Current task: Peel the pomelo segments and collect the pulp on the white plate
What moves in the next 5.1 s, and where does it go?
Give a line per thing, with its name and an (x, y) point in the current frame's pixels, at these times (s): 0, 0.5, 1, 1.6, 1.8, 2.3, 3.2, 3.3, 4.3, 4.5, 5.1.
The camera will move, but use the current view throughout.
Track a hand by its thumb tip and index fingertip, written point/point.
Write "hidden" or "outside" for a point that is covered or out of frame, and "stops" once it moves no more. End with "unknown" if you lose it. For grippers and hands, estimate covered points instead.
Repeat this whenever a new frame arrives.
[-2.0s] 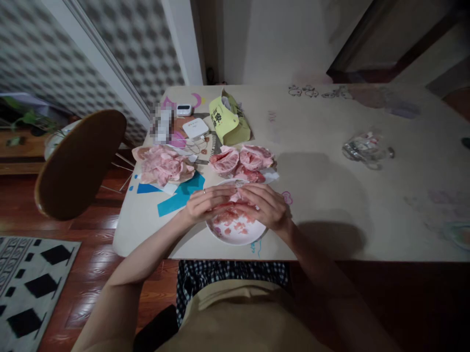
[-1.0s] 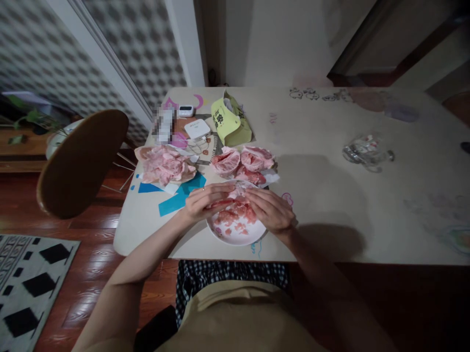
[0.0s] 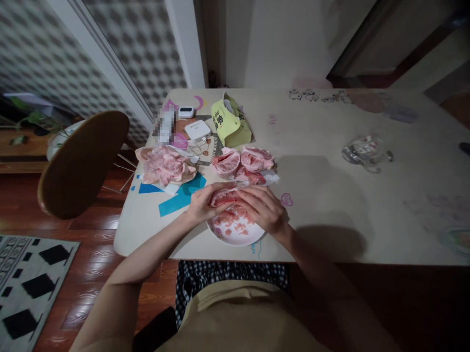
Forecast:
left hand: (235, 205)/(230, 186) (236, 208)/(232, 189) (237, 211)/(228, 192) (226, 201)/(228, 189) (229, 202)/(230, 195) (229, 202)/(234, 198) (228, 204)/(229, 209) (228, 202)/(227, 205) (227, 208)/(224, 216) (228, 208)/(224, 216) (224, 202)/(220, 206)
right hand: (241, 203)/(236, 191) (243, 200)/(236, 189) (244, 206)/(241, 196) (240, 202)/(235, 193) (243, 199)/(235, 193) (243, 199)/(235, 195) (244, 197)/(234, 195) (242, 202)/(234, 196) (239, 206)/(231, 203) (239, 208)/(231, 205) (238, 201)/(232, 193)

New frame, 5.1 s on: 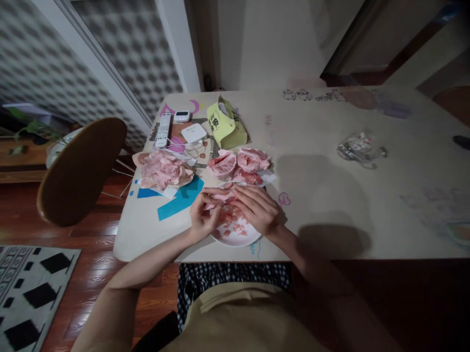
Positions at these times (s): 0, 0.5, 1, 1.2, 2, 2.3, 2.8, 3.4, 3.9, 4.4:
left hand: (221, 204)/(217, 208) (225, 210)/(223, 216) (226, 210)/(224, 215) (223, 207)/(221, 212) (224, 207)/(222, 213) (223, 206)/(220, 211) (224, 206)/(220, 211) (223, 204)/(220, 208) (226, 206)/(224, 211) (223, 207)/(219, 215)

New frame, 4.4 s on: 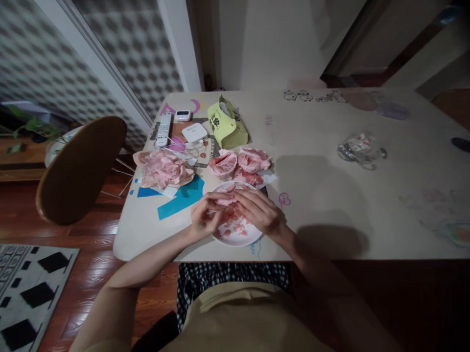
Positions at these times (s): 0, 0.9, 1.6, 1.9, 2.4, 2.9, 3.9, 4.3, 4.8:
pink pomelo segment with membrane: (227, 202) (228, 200) (221, 193) (223, 194) (219, 194) (221, 197) (224, 198) (221, 195) (221, 194)
left hand: (224, 207)/(220, 214) (224, 205)/(227, 205) (217, 195)/(217, 195) (222, 199)/(222, 199) (222, 197)/(221, 197) (227, 198)/(224, 198) (227, 201)/(228, 200) (222, 196)/(223, 197) (222, 197)/(223, 196)
right hand: (239, 204)/(227, 199) (243, 210)/(232, 204) (242, 215)/(235, 205) (242, 213)/(235, 205) (245, 208)/(235, 199) (236, 204)/(230, 194) (239, 203)/(228, 201) (236, 204)/(231, 204) (238, 203)/(228, 198)

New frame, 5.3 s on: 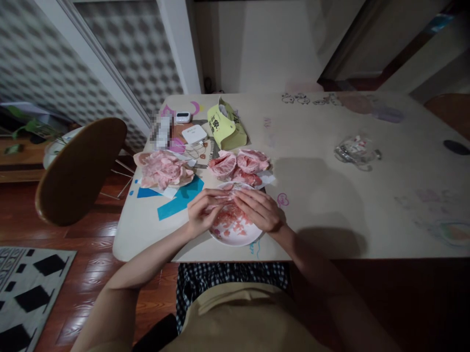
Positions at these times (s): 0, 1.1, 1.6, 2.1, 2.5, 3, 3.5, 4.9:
left hand: (223, 203)/(226, 204) (226, 200)/(226, 201) (221, 192)/(220, 192) (227, 199)/(229, 198) (225, 198)/(232, 198) (214, 188)/(220, 186) (214, 190)/(224, 180) (230, 199)/(229, 196)
right hand: (242, 205)/(231, 200) (251, 205)/(244, 195) (241, 208)/(236, 203) (239, 203)/(229, 200) (238, 201)/(229, 200) (234, 206)/(229, 205) (237, 206)/(231, 209) (240, 198)/(234, 195)

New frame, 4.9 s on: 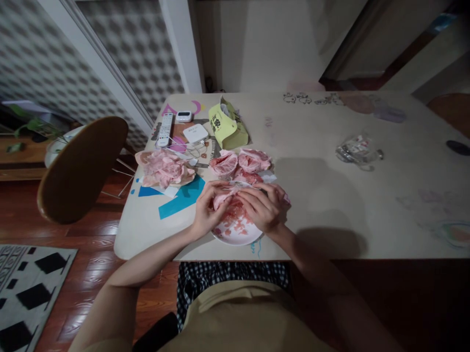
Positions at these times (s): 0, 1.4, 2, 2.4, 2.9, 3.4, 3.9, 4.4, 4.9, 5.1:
pink pomelo segment with membrane: (225, 198) (225, 192) (234, 195) (237, 196) (234, 195) (225, 182) (226, 195) (234, 195) stops
left hand: (232, 198)/(231, 196) (220, 193)/(221, 178) (226, 200)/(235, 194) (227, 206)/(238, 200) (225, 200)/(234, 196) (209, 181)/(215, 178) (232, 202)/(223, 179) (225, 192)/(225, 190) (234, 200)/(233, 189) (230, 195)/(231, 185)
right hand: (241, 197)/(236, 194) (246, 201)/(236, 201) (245, 191)/(240, 190) (247, 193)/(245, 196) (246, 192)/(241, 193) (243, 198)/(236, 198) (238, 197)/(232, 187) (245, 192)/(238, 189) (244, 192)/(238, 186) (244, 194)/(241, 183)

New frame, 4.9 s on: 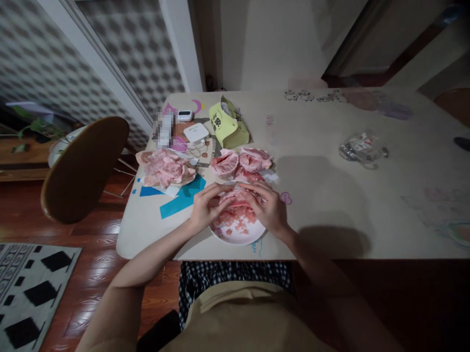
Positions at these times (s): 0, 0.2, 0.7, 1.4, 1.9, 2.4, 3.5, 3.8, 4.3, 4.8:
pink pomelo segment with membrane: (236, 198) (237, 197) (237, 202) (237, 203) (237, 201) (235, 199) (229, 203) (228, 197) (227, 199) (229, 211)
left hand: (234, 200)/(234, 189) (231, 195)/(232, 185) (230, 199)/(233, 196) (230, 201)/(234, 194) (227, 197)/(229, 192) (223, 191)/(225, 188) (226, 192)/(227, 190) (214, 185)/(227, 182) (227, 198)/(232, 191) (228, 209)/(234, 201)
right hand: (244, 192)/(238, 186) (245, 194)/(242, 183) (244, 196)/(238, 186) (244, 194)/(237, 186) (242, 195)/(241, 194) (248, 191)/(244, 190) (238, 201)/(227, 201) (243, 196)/(236, 192) (242, 197)/(235, 194) (243, 208)/(233, 206)

